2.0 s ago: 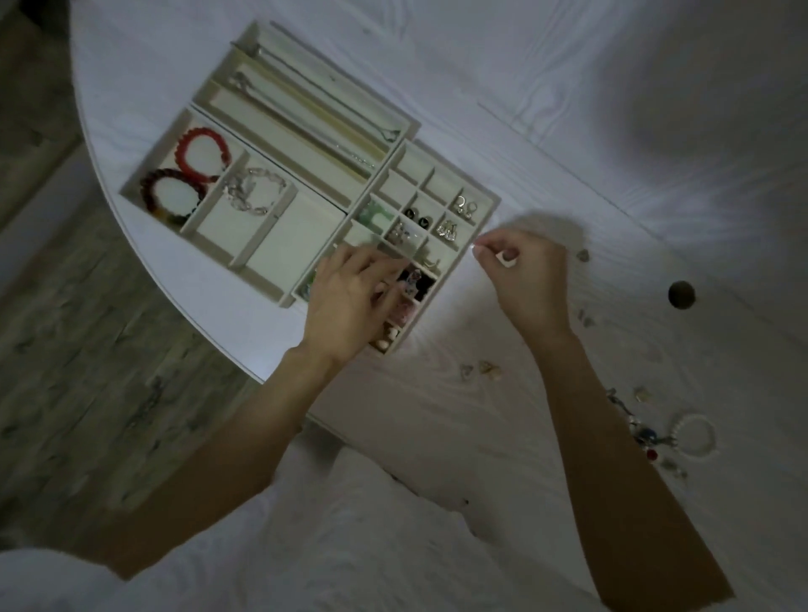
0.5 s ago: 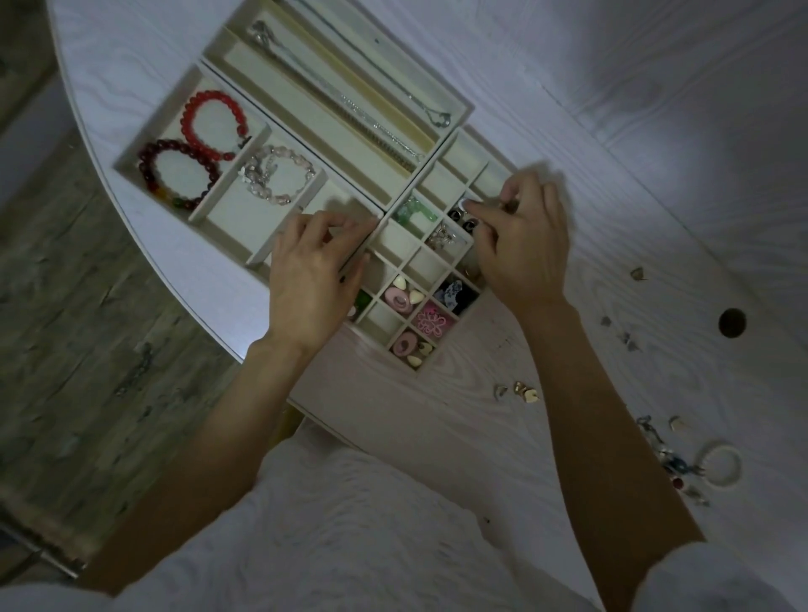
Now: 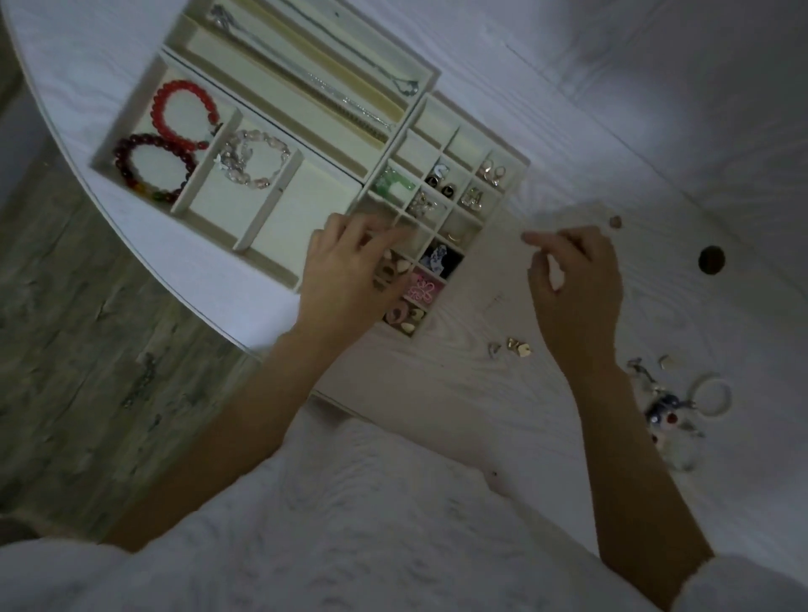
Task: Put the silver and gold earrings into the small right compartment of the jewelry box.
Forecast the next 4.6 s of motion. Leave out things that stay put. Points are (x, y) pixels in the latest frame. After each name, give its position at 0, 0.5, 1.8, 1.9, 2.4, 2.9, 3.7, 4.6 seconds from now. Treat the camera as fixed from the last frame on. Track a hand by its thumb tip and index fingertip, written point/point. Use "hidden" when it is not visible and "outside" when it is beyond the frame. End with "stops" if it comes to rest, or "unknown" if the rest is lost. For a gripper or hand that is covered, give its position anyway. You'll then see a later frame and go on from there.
left hand: (411, 271)/(401, 230) (435, 310)/(442, 273) (354, 225)/(359, 195) (350, 221)/(357, 190) (344, 221)/(351, 188) (345, 218)/(352, 188) (359, 224)/(366, 195) (360, 230)/(370, 201)
right hand: (543, 251)/(531, 234) (540, 342)/(542, 334) (490, 175)/(483, 163) (489, 182)/(473, 171) (440, 162)/(462, 161) (463, 159)/(466, 173) (461, 184)/(454, 176) (471, 169)/(476, 176)

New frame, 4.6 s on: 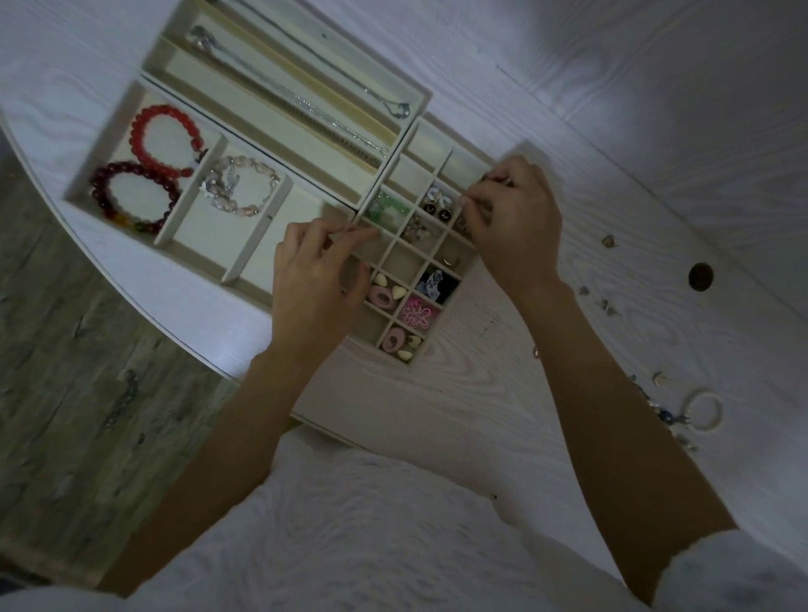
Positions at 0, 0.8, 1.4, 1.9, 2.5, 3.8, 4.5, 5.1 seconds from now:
gold hoop earring: hidden hidden hidden hidden (530, 318) (560, 315) (461, 255) (454, 251)
left hand: (356, 258)/(365, 228) (359, 264)/(368, 235) (363, 263)/(370, 239) (374, 268)/(370, 239) (434, 332)/(441, 293) (437, 334)/(445, 300) (434, 328)/(443, 295) (435, 328)/(443, 297)
right hand: (467, 193)/(472, 200) (445, 204)/(447, 213) (462, 204)/(466, 213) (469, 200)/(465, 205) (543, 343)/(540, 315) (562, 316)/(561, 323) (471, 258)/(451, 241) (468, 249)/(465, 246)

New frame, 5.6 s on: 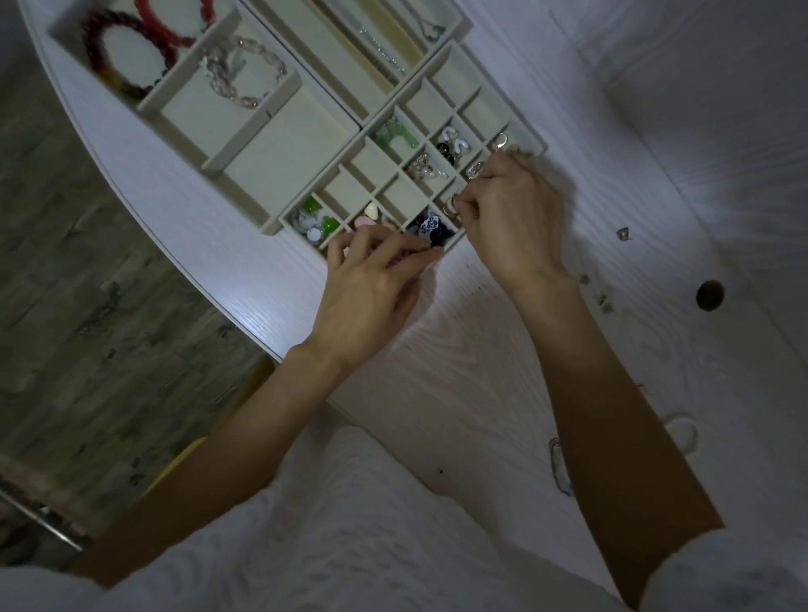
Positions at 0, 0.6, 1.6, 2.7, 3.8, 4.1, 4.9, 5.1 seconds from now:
round black stud earring: (641, 388) (641, 388) (641, 388) (641, 388) (641, 388) (641, 388) (641, 388) (608, 383)
left hand: (416, 270)/(434, 240) (415, 272)/(433, 245) (418, 282)/(424, 258) (321, 169)/(325, 153) (323, 168)/(327, 155) (324, 168)/(328, 155) (415, 249)/(419, 221) (430, 278)/(432, 244)
right hand: (469, 183)/(467, 189) (593, 300)/(619, 266) (545, 338)/(557, 342) (486, 106)/(485, 103) (492, 110)/(490, 115) (480, 103)/(484, 102) (563, 268)/(560, 257) (631, 405)/(634, 392)

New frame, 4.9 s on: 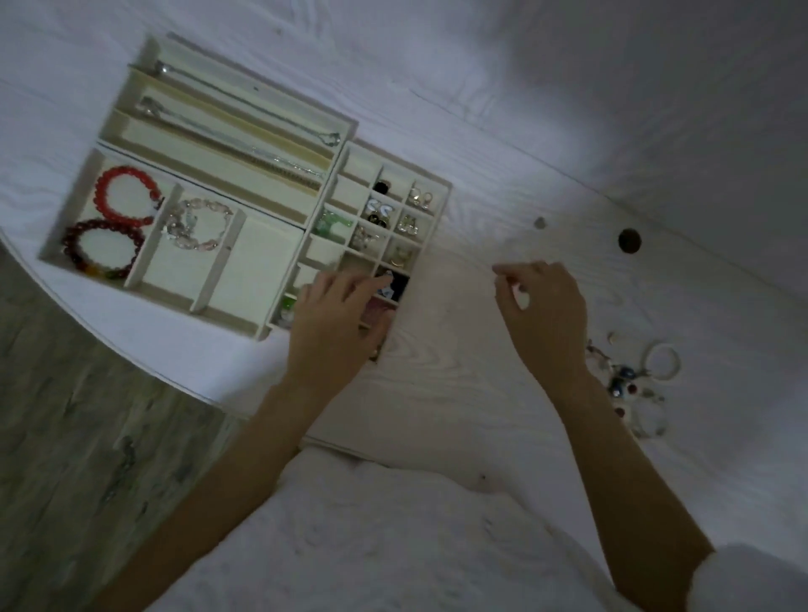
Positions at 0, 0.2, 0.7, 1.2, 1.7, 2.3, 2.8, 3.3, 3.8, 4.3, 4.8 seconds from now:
round black stud earring: (614, 337) (588, 346) (532, 297) (471, 243) (404, 183) hidden hidden hidden hidden hidden hidden
left hand: (385, 306)/(379, 283) (406, 324)/(397, 296) (392, 310)/(404, 289) (399, 313)/(404, 292) (323, 268)/(319, 248) (298, 242)/(289, 224) (289, 236)/(286, 218) (293, 235)/(289, 219) stops
right hand: (504, 276)/(499, 268) (612, 359)/(610, 346) (578, 323)/(581, 326) (552, 308)/(547, 310) (406, 178)/(396, 174) (402, 180)/(395, 168) (415, 197)/(407, 186) (411, 189)/(412, 193) (400, 184)/(407, 193) (416, 190)/(401, 187) (396, 184)/(399, 183)

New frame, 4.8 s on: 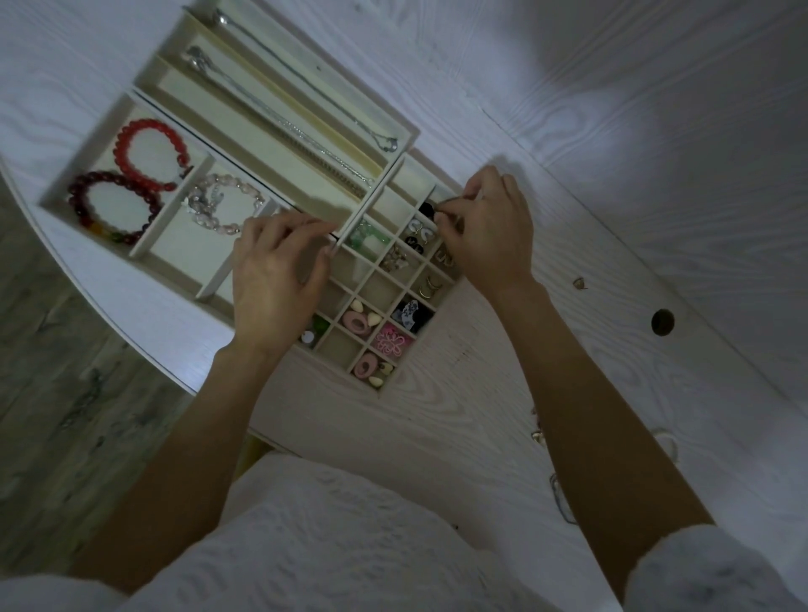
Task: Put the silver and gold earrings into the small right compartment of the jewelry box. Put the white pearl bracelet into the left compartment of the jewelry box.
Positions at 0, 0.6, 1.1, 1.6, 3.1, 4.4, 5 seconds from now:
white pearl bracelet: (664, 447) (664, 447) (664, 447) (664, 447) (664, 447) (656, 466) (485, 383)
left hand: (325, 240)/(325, 221) (323, 239)/(324, 221) (321, 238)/(325, 222) (321, 238)/(325, 222) (335, 247)/(337, 226) (616, 478)/(647, 429) (460, 384)/(466, 375)
right hand: (443, 209)/(445, 207) (463, 211)/(451, 214) (456, 204)/(450, 208) (455, 211)/(444, 210) (518, 286)/(522, 266) (678, 484)/(677, 481) (515, 383)/(520, 383)

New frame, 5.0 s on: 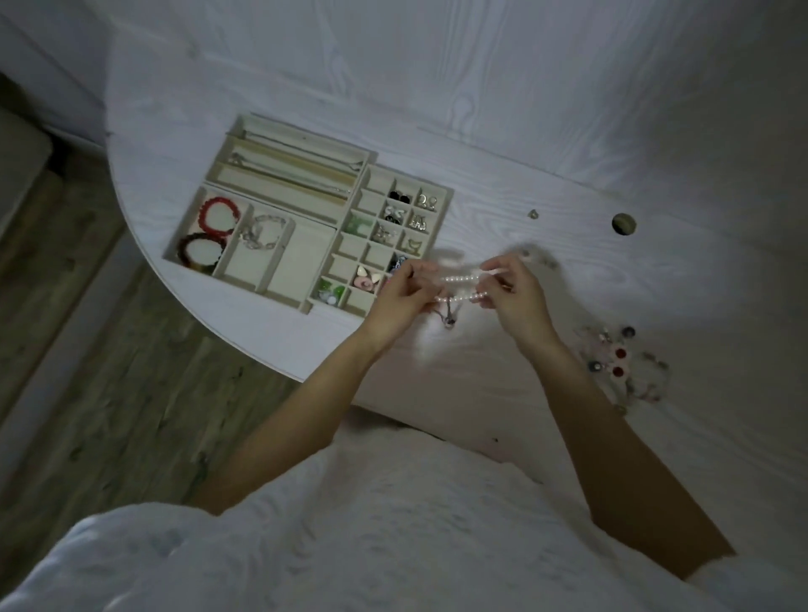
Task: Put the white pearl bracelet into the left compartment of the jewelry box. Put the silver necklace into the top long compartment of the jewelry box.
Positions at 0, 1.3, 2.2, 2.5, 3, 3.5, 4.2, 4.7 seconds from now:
white pearl bracelet: (461, 286) (562, 295) (255, 258) (233, 260) (241, 266) stops
silver chain necklace: (535, 325) (535, 325) (535, 325) (535, 325) (535, 325) (535, 325) (458, 329) (482, 337)
left hand: (437, 285)/(438, 276) (469, 310)/(479, 303) (243, 265)/(243, 251) (207, 285)/(220, 262) (228, 285)/(234, 265) (243, 276)/(253, 266) (424, 299)/(428, 295) (456, 356)/(453, 335)
right hand: (483, 279)/(482, 271) (566, 289)/(559, 284) (269, 251)/(265, 237) (265, 235)/(261, 234) (257, 284)/(254, 282) (276, 259)/(265, 246) (497, 333)/(497, 333) (504, 341)/(495, 333)

